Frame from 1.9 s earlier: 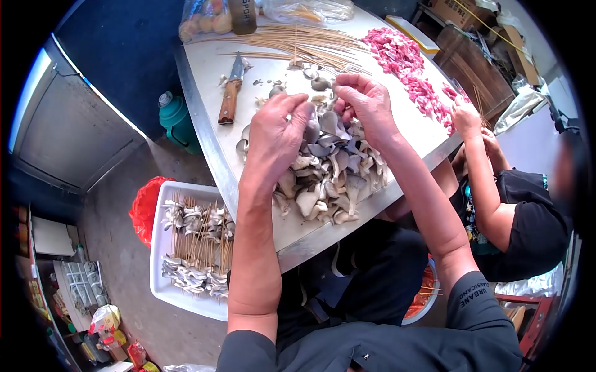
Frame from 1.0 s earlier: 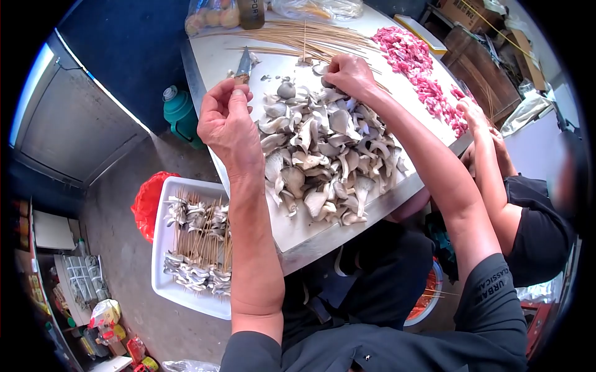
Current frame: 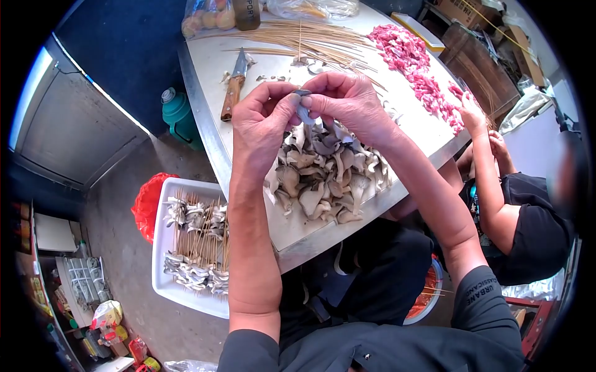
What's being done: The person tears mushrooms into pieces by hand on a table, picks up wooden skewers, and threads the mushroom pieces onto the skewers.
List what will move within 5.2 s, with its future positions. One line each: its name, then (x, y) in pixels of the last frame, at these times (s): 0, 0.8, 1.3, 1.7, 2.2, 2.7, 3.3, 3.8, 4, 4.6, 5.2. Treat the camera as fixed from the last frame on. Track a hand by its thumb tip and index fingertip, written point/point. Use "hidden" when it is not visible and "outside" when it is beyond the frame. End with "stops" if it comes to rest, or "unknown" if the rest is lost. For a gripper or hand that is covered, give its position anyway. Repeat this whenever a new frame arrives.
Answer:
pile of oyster mushroom pieces: (326, 163) (326, 163) (326, 163) (326, 163) (326, 163) (326, 163) (326, 163) (326, 163) (326, 163) (326, 163) (358, 138)
gray oyster mushroom: (279, 89) (279, 89) (279, 89) (269, 102) (274, 103) (260, 94) (287, 101) (290, 106) (282, 104) hidden hidden
left hand: (294, 94)/(297, 93) (290, 96)/(293, 87) (213, 102)/(210, 92) (209, 105)/(204, 96) (212, 99)/(207, 93) (251, 88)/(256, 87) (272, 94)/(276, 93) (279, 96)/(282, 98) (270, 92)/(271, 88) (272, 88)/(271, 85) (322, 176)/(284, 148)
right hand: (306, 98)/(302, 94) (340, 82)/(337, 79) (322, 73)/(320, 69) (270, 101)/(272, 94) (270, 93)/(270, 90) (276, 94)/(274, 87) (292, 106)/(293, 99) (301, 97)/(301, 97) (325, 85)/(324, 84) (364, 157)/(375, 133) (337, 204)/(370, 163)

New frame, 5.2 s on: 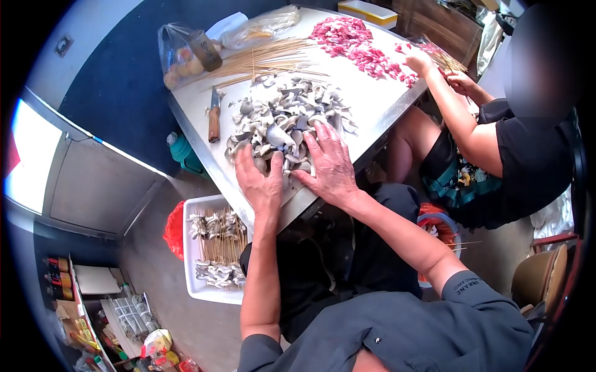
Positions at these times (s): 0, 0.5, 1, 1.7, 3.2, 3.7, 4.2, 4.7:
pile of oyster mushroom pieces: (287, 119) (286, 100) (285, 109) stops
bundle of wooden skewers: (265, 59) (265, 59) (265, 59) (265, 59) (258, 55) (254, 52) (224, 103) (169, 111)
left hand: (279, 156)/(249, 146) (272, 119)/(251, 115) (236, 124)/(223, 117) (238, 130)/(225, 127) (262, 127)/(251, 115) (256, 128)/(247, 118) (251, 128)/(230, 120) (221, 118)/(225, 130)
right hand: (298, 173)/(310, 134) (290, 142)/(297, 112) (294, 154)/(303, 119) (316, 114)/(314, 101) (272, 57)/(276, 54) (259, 59)/(273, 64) (257, 125)/(262, 125) (205, 165)/(212, 165)

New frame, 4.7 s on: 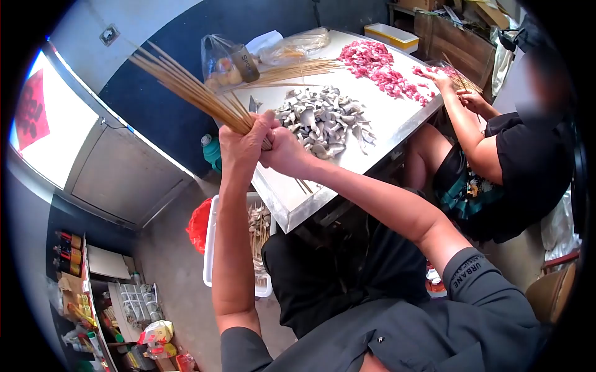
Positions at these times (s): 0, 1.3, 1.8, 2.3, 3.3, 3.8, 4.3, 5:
bundle of wooden skewers: (219, 107) (271, 148) (304, 203) (339, 212) (370, 225) (358, 230) (364, 230) (363, 233)
left hand: (269, 113)/(271, 124) (308, 160)/(307, 173) (302, 178)/(307, 174) (296, 189)/(311, 181) (309, 170)/(311, 172) (313, 182)/(312, 176) (316, 185)/(314, 179) (317, 184)/(308, 179)
right hand: (250, 150)/(255, 152) (286, 196)/(291, 200) (314, 232)/(318, 241) (350, 240)/(344, 249) (365, 252)/(367, 250) (359, 256)/(360, 252) stops

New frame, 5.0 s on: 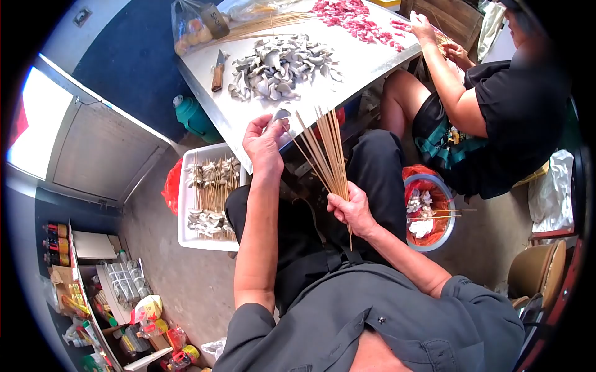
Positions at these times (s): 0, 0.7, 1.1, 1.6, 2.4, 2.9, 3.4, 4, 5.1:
bundle of wooden skewers: (332, 167) (335, 163) (338, 146) (337, 145) (332, 146) (316, 141) (312, 145) (311, 144) (331, 128)
gray mushroom piece: (280, 116) (279, 123) (304, 130) (303, 133) (298, 135) (277, 138) (275, 144) (274, 144) (300, 119)
gray mushroom piece: hidden hidden hidden hidden (240, 91) (245, 108) (255, 116) (250, 112) (291, 117)
left hand: (280, 119)/(272, 115) (278, 126)/(274, 122) (297, 132)/(299, 127) (234, 95)/(236, 88) (239, 98)/(240, 94) (242, 111)/(239, 107) (245, 113)/(242, 112) (244, 112)/(241, 113) (262, 85)/(258, 86)
right hand: (331, 195)/(332, 193) (332, 191)/(332, 194) (333, 176)/(333, 180) (333, 176)/(334, 180) (329, 177)/(330, 179) (316, 176)/(317, 177) (313, 180)/(315, 181) (313, 179)/(315, 180) (327, 159)/(328, 162)

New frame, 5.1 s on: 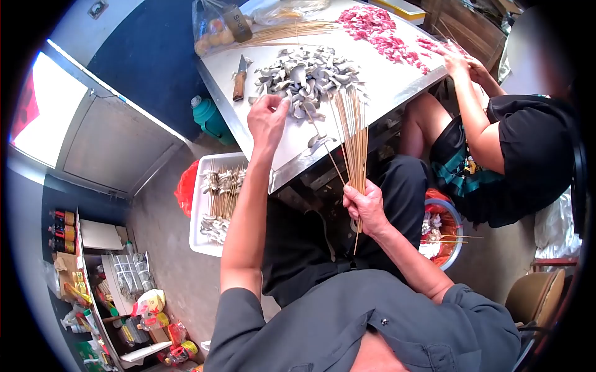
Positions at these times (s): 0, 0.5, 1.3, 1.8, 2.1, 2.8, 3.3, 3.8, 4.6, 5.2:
bundle of wooden skewers: (354, 155) (355, 164) (345, 167) (362, 158) (363, 164) (359, 163) (361, 164) (356, 165) (347, 170) (357, 163)
gray mushroom piece: (324, 143) (324, 152) (312, 161) (332, 145) (333, 151) (330, 151) (331, 151) (324, 155) (314, 164) (324, 152)
gray mushroom piece: (315, 140) (315, 149) (303, 158) (323, 144) (324, 148) (321, 149) (322, 151) hidden hidden hidden
gray mushroom piece: hidden (280, 97) (291, 124) (329, 136) (331, 142) (328, 143) (328, 144) (320, 148) (307, 155) (319, 144)
gray mushroom piece: hidden hidden hidden hidden hidden hidden (298, 118) (287, 121) (291, 128) (306, 138)
left hand: (287, 103)/(283, 103) (282, 103)/(279, 102) (280, 123)/(281, 124) (295, 109)/(291, 108) (299, 108)/(296, 106) (299, 118)/(298, 112) (298, 122)/(297, 118) (290, 123)/(288, 116) (284, 126)/(280, 123) (303, 127)/(302, 127)
right hand: (347, 187)/(348, 189) (347, 195)/(348, 197) (341, 199)/(342, 202) (354, 188)/(355, 191) (354, 193)/(355, 196) (352, 194)/(352, 196) (353, 194)/(353, 197) (350, 198)/(350, 199) (343, 202)/(345, 205) (349, 195)/(350, 196)

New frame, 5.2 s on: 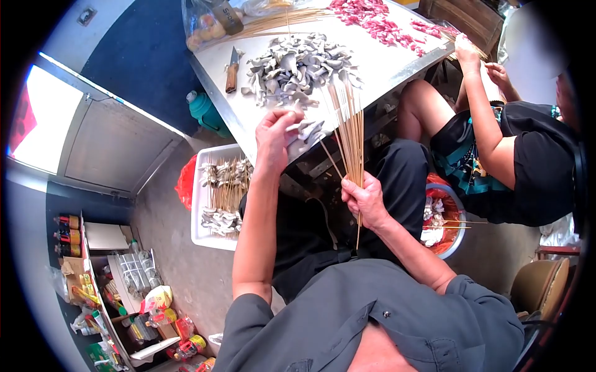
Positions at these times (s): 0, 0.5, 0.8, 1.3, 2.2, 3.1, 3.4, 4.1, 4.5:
bundle of wooden skewers: (352, 149) (357, 154) (353, 154) (347, 155) (367, 149) (351, 151) (351, 152) (357, 152) (371, 147)
gray mushroom piece: (318, 139) (326, 143) (321, 144) (314, 146) (335, 136) (317, 144) (318, 144) (324, 142) (342, 133)
gray mushroom piece: (312, 131) (321, 137) (316, 139) (308, 141) (331, 129) (311, 137) (312, 137) (319, 135) (338, 126)
gray mushroom piece: (298, 126) (317, 133) (312, 134) (304, 136) hidden hidden hidden hidden hidden
gray mushroom piece: hidden (281, 98) (288, 110) (293, 112) (324, 118) (302, 128) (303, 128) (312, 128) (331, 118)
gray mushroom piece: hidden hidden hidden hidden (292, 88) (289, 108) (292, 108) (307, 121) (327, 113)
left hand: (294, 115)/(294, 114) (288, 100)/(285, 99) (284, 108)/(283, 106) (290, 112)/(288, 110) (295, 94)/(295, 94) (284, 101)/(290, 104) (285, 103)/(292, 106) (307, 115)/(309, 118) (313, 99)/(309, 95)

